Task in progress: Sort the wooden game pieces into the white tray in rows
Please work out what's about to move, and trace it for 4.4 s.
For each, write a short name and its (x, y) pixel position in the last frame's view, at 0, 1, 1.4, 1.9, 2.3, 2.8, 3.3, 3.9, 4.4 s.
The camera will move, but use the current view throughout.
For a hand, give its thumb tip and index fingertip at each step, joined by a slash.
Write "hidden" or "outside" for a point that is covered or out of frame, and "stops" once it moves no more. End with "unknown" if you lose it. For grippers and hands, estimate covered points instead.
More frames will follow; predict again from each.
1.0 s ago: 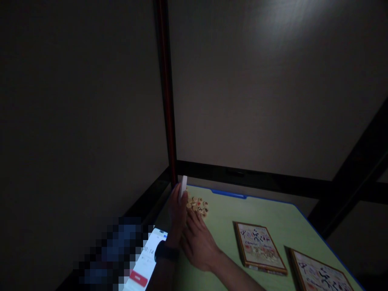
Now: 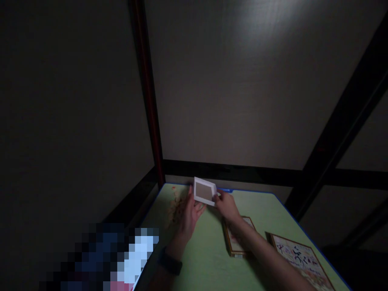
white square tray: (205, 192) (228, 200) (228, 200) (228, 200) (228, 200) (231, 202) (240, 207) stops
printed game box lid: (298, 260) (298, 260) (298, 260) (294, 258) (271, 213) (270, 208) stops
printed game box lid: (239, 237) (239, 237) (239, 237) (239, 237) (239, 237) (239, 237) (239, 247) (235, 246) (226, 251)
left hand: (195, 196)/(197, 187) (191, 213)/(192, 201) (190, 209)/(190, 201) (226, 220)/(228, 210) (239, 227)/(240, 218) (240, 235)/(239, 224) (200, 223)/(196, 206) (195, 207)/(190, 195) (200, 212)/(197, 201)
right hand: (216, 195)/(213, 192) (169, 191)/(168, 189) (178, 196)/(173, 197) (287, 277)/(273, 241) (262, 227)/(255, 209) (241, 213)/(237, 213) (244, 271)/(226, 225) (239, 287)/(223, 231) outside/(214, 234)

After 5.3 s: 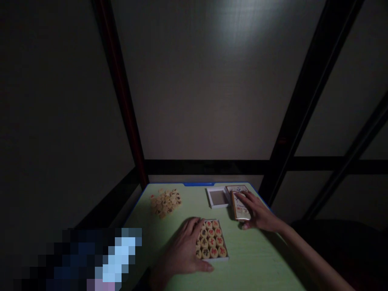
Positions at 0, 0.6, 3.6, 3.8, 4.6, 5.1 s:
white square tray: (211, 240) (212, 240) (178, 194) (183, 195) (178, 196) (172, 196)
printed game box lid: (242, 205) (248, 206) (255, 207) stops
left hand: (209, 275)/(205, 221) (208, 272)/(204, 220) (184, 197)/(175, 190) (189, 199)/(181, 188) (185, 200)/(177, 187) (178, 199)/(167, 187)

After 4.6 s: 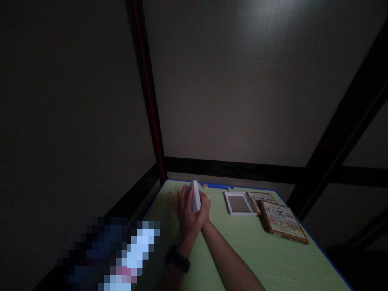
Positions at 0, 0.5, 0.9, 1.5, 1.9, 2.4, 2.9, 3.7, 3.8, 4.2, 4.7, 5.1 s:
white square tray: (195, 196) (189, 196) (180, 193) (186, 194) (191, 195) (245, 248) (242, 244) (240, 236) (239, 235) (237, 232) (240, 236) (243, 199)
left hand: (203, 201)/(194, 187) (195, 199)/(185, 186) (185, 198)/(176, 186) unknown
right hand: (192, 197)/(186, 196) (195, 193)/(189, 197) (196, 192)/(190, 196) (202, 194)/(195, 196) (202, 194)/(201, 188) (261, 243)/(257, 234) (220, 185)/(222, 181) (202, 190)/(197, 191) (203, 189)/(197, 190) (209, 190)/(204, 192) (245, 208)/(242, 213) (268, 211)/(269, 203)

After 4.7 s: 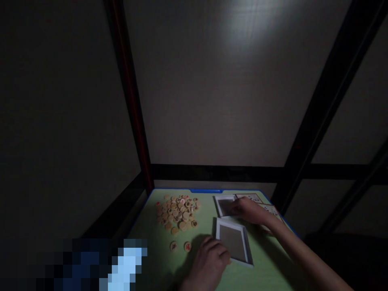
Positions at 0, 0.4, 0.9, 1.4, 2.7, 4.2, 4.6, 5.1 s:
white square tray: (233, 242) (234, 203) (229, 204) stops
left hand: (232, 265)/(229, 262) (230, 220)/(233, 219) (225, 216)/(227, 214) (202, 244)/(202, 234) (168, 231)/(175, 224) (196, 241)/(200, 239) (192, 235)/(197, 230) (185, 229)/(188, 224)
right hand: (236, 211)/(233, 217) (257, 213)/(257, 204) (256, 222)/(255, 209) (252, 222)/(250, 213) (181, 229)/(176, 225) (204, 233)/(203, 237) (202, 233)/(197, 232) (226, 199)/(229, 207)

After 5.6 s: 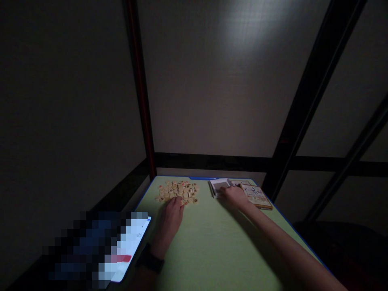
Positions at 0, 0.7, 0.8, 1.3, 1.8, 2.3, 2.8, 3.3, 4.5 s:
left hand: (179, 206)/(182, 202) (177, 211)/(180, 205) (177, 211)/(181, 205) (184, 212)/(187, 210) (178, 210)/(180, 206) (175, 210)/(175, 205) (175, 211)/(177, 205) (178, 205)/(179, 198) (168, 210)/(172, 209)
right hand: (222, 195)/(221, 195) (185, 217)/(188, 211) (184, 216)/(186, 211) (194, 209)/(192, 205) (184, 211)/(190, 209) (185, 195)/(181, 190) (181, 196)/(177, 197) (181, 190)/(179, 191) (197, 208)/(192, 204)

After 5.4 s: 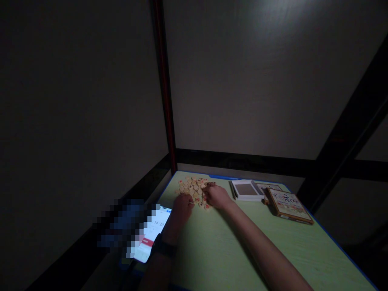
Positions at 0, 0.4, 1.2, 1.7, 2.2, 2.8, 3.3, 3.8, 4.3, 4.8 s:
left hand: (190, 206)/(193, 204) (195, 204)/(200, 201) (200, 202)/(204, 203) (201, 201)/(205, 198) (201, 201)/(204, 199) (198, 200)/(200, 201) (191, 199)/(193, 201) (190, 198)/(192, 201) stops
right hand: (207, 196)/(204, 196) (207, 194)/(205, 193) (211, 194)/(206, 195) (212, 195)/(209, 196) (210, 198)/(208, 199) (216, 199)/(210, 202) (204, 197)/(200, 199) (201, 201)/(197, 201) (200, 200)/(196, 201) (202, 202)/(194, 202)

